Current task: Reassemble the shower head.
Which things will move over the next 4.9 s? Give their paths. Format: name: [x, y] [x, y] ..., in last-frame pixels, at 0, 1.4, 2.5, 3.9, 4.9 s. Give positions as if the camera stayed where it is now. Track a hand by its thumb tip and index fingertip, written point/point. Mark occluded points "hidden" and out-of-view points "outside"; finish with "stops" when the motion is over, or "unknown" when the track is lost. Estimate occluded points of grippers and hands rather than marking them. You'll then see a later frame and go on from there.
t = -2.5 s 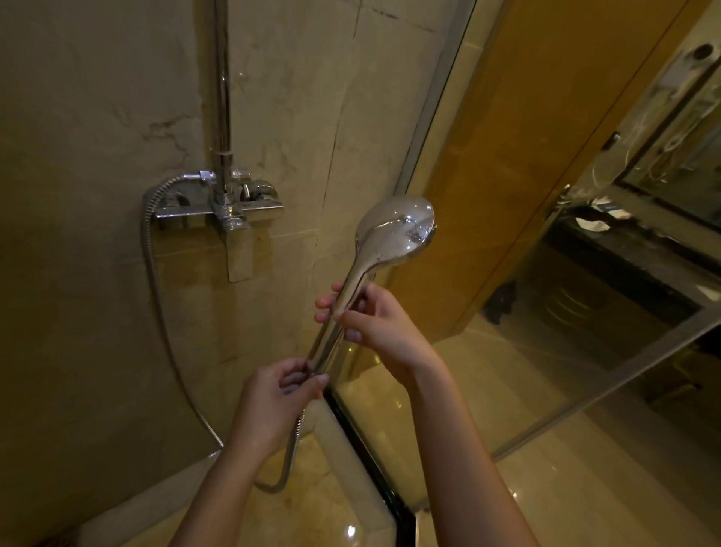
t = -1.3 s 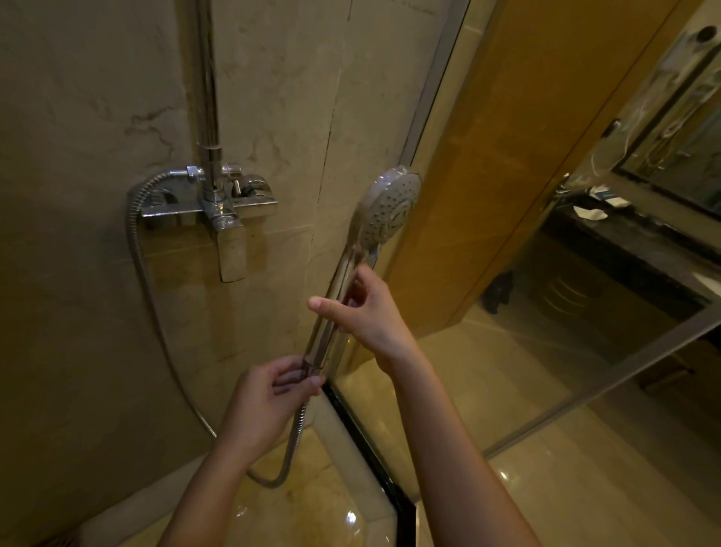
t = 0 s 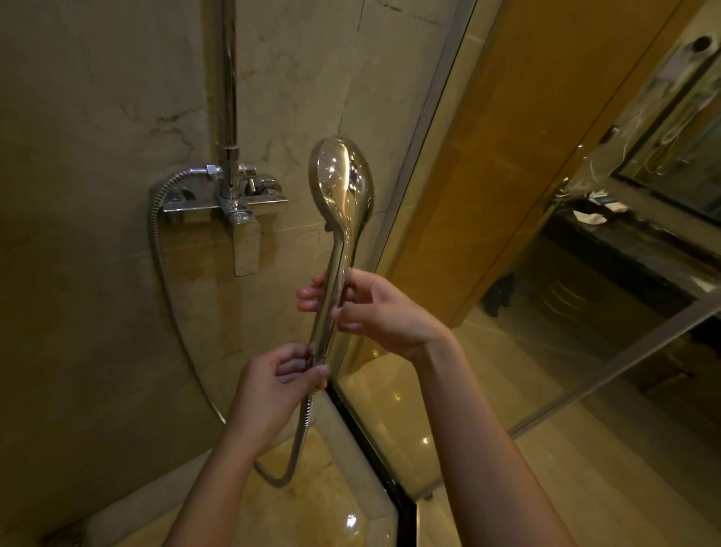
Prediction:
chrome handheld shower head: [344, 237] [358, 236] [356, 236] [345, 224] [362, 248]
flexible metal shower hose: [201, 386] [194, 384] [197, 382] [182, 392] [209, 395]
left hand: [325, 370]/[322, 353] [323, 360]/[311, 344] [322, 358]/[313, 342] [324, 352]/[338, 354] [354, 368]/[362, 353]
right hand: [332, 317]/[313, 284] [295, 302]/[311, 291] [329, 301]/[311, 288] [328, 291]/[311, 272] [353, 326]/[361, 329]

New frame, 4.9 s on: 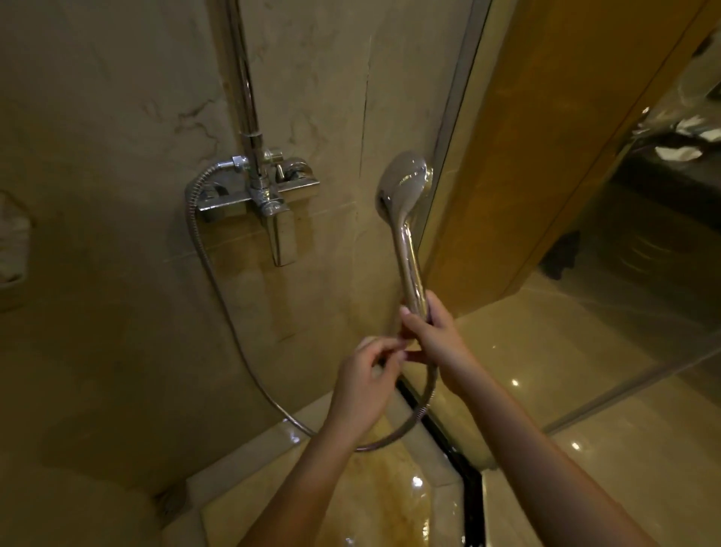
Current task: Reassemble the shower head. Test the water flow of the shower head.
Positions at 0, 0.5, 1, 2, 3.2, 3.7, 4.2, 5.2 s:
chrome handheld shower head: [401, 226] [415, 286] [427, 307] [416, 306] [404, 300] stops
flexible metal shower hose: [261, 389] [297, 383] [304, 363] [307, 363] [298, 364] [300, 361] [302, 363] [298, 357]
chrome faucet lever: [281, 235] [283, 235] [290, 234] [293, 233] [295, 230] [296, 229] [293, 229] [287, 232]
left hand: [402, 355]/[410, 339] [290, 259]/[282, 262] [282, 239]/[288, 246] [289, 239]/[290, 246] [288, 236]/[297, 247] stops
right hand: [398, 311]/[407, 314] [435, 346]/[443, 353] [453, 359]/[459, 364] [445, 349]/[451, 352] [432, 342]/[436, 348] [431, 344]/[437, 348] [433, 341]/[439, 345] [429, 343]/[433, 347]

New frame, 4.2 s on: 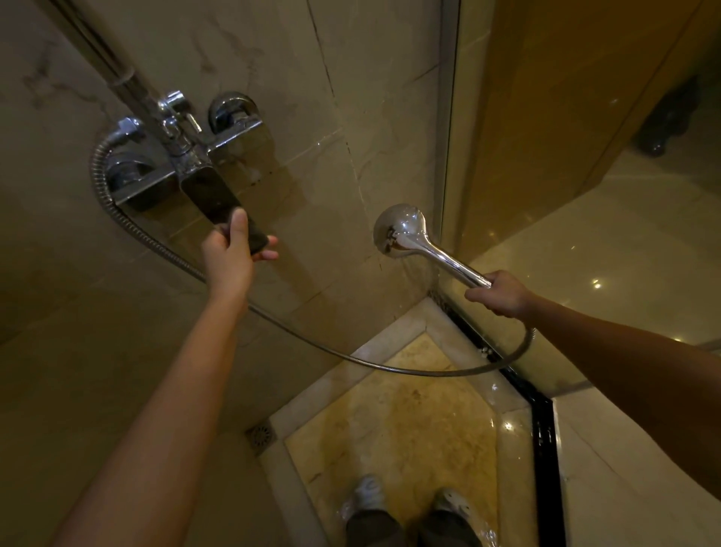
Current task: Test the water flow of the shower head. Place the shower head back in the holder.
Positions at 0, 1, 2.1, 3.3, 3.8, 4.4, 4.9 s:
chrome handheld shower head: [424, 245] [419, 247] [373, 229] hidden hidden hidden hidden
flexible metal shower hose: [310, 342] [304, 336] [286, 370] [253, 118] outside outside outside
left hand: [237, 210]/[254, 225] [238, 213]/[256, 222] [319, 277]/[328, 282] unknown
right hand: [465, 295]/[472, 299] [460, 298]/[465, 302] [424, 267]/[415, 302] outside unknown

